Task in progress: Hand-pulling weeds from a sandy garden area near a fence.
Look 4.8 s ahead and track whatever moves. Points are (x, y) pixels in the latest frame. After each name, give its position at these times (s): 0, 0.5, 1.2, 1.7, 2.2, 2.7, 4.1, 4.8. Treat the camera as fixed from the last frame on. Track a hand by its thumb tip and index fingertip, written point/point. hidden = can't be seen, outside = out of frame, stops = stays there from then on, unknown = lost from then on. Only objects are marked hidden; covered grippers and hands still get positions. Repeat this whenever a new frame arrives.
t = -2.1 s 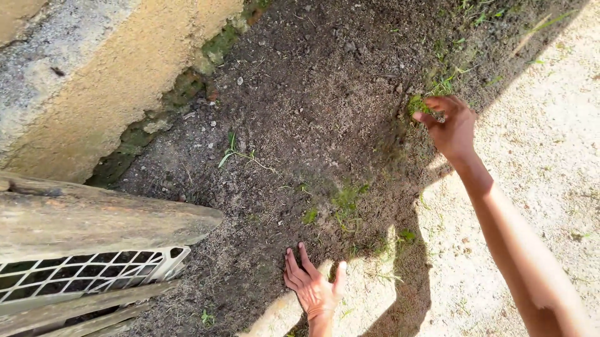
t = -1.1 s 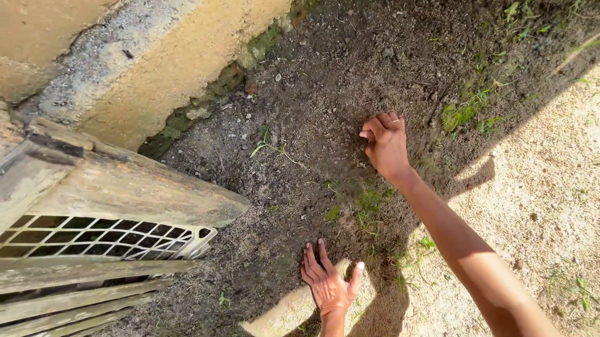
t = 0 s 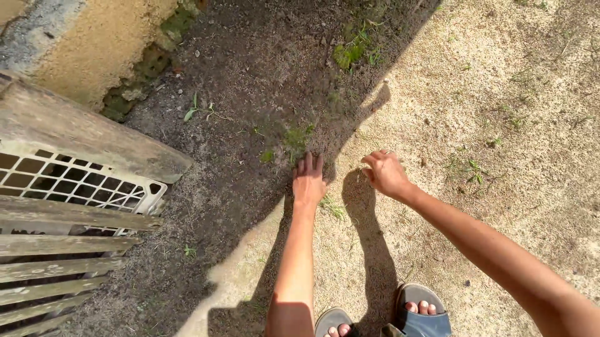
bunch of thin grass weeds: (330, 206) (330, 206) (324, 207) (321, 211) (260, 246) stops
left hand: (329, 180)/(320, 153) (274, 200)/(271, 187) (318, 202)/(302, 195) (307, 214)/(310, 208) (331, 170)/(335, 170) (340, 171)/(348, 167) (332, 209)/(339, 207) (337, 233)/(340, 225)
right hand: (369, 168)/(364, 160) (340, 213)/(325, 200) (386, 149)/(376, 150) (371, 166)/(370, 167) (363, 167)/(361, 153) (389, 175)/(381, 175) (367, 203)/(360, 197) (359, 220)/(349, 203)

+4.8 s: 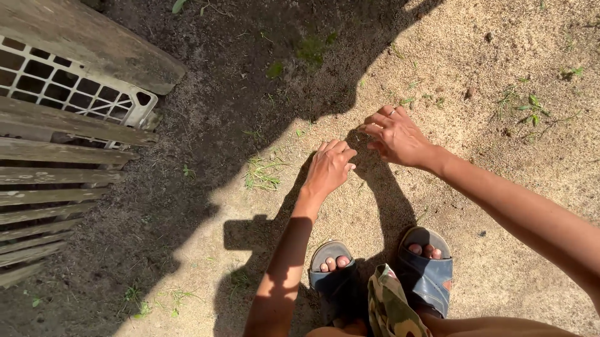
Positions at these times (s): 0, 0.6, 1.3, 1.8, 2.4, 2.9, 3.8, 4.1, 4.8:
leafy green weed: (533, 109) (533, 109) (533, 109) (533, 109) (533, 109) (545, 100) (566, 85) (526, 84) (536, 120)
left hand: (348, 163)/(352, 154) (323, 173)/(324, 153) (358, 188)/(361, 175) (348, 176)/(354, 173) (332, 133)/(336, 124) (360, 122)/(355, 113) (445, 39)/(443, 48) (431, 73)/(435, 82) (425, 139)/(458, 83)
right hand: (376, 150)/(366, 130) (387, 126)/(364, 120) (383, 156)/(375, 157) (424, 163)/(425, 149) (492, 113)/(498, 93) (506, 94)/(494, 98) (535, 97)/(525, 92) (497, 92)/(490, 91) (563, 76)/(559, 75)

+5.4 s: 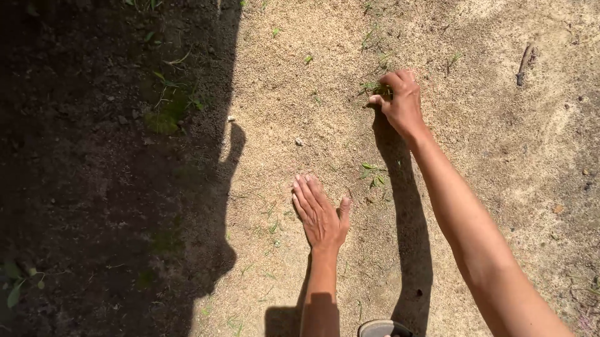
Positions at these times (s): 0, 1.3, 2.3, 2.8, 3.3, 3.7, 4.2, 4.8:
small dark green weed tuft: (380, 90) (399, 47) (441, 50) (418, 94) (389, 133) (397, 101) (401, 97) (401, 97)
left hand: (350, 199)/(310, 178) (349, 204)/(308, 186) stops
right hand: (375, 92)/(380, 84) (408, 50)/(399, 48) (444, 51)/(435, 51) (435, 98)/(426, 94) (397, 132)/(397, 131) (410, 100)/(406, 102) (391, 130)/(386, 128) (393, 189)/(393, 186)

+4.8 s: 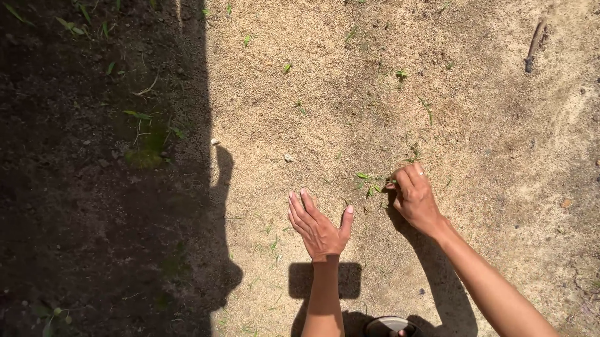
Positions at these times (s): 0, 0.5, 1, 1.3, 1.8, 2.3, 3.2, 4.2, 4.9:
leafy green weed: (369, 183) (369, 183) (362, 181) (382, 179) (368, 161) (319, 159) stops
tiny green sprout: (287, 67) (287, 67) (287, 67) (287, 67) (287, 67) (287, 67) (284, 79) (317, 73) (345, 123)
right hand: (396, 183)/(395, 181) (385, 200)/(385, 198) (372, 184)/(366, 176) (403, 173)/(396, 171) (379, 157)/(375, 155) (338, 118)/(332, 101) (290, 70)/(286, 73) (332, 73)/(320, 71) (344, 27)/(339, 34)

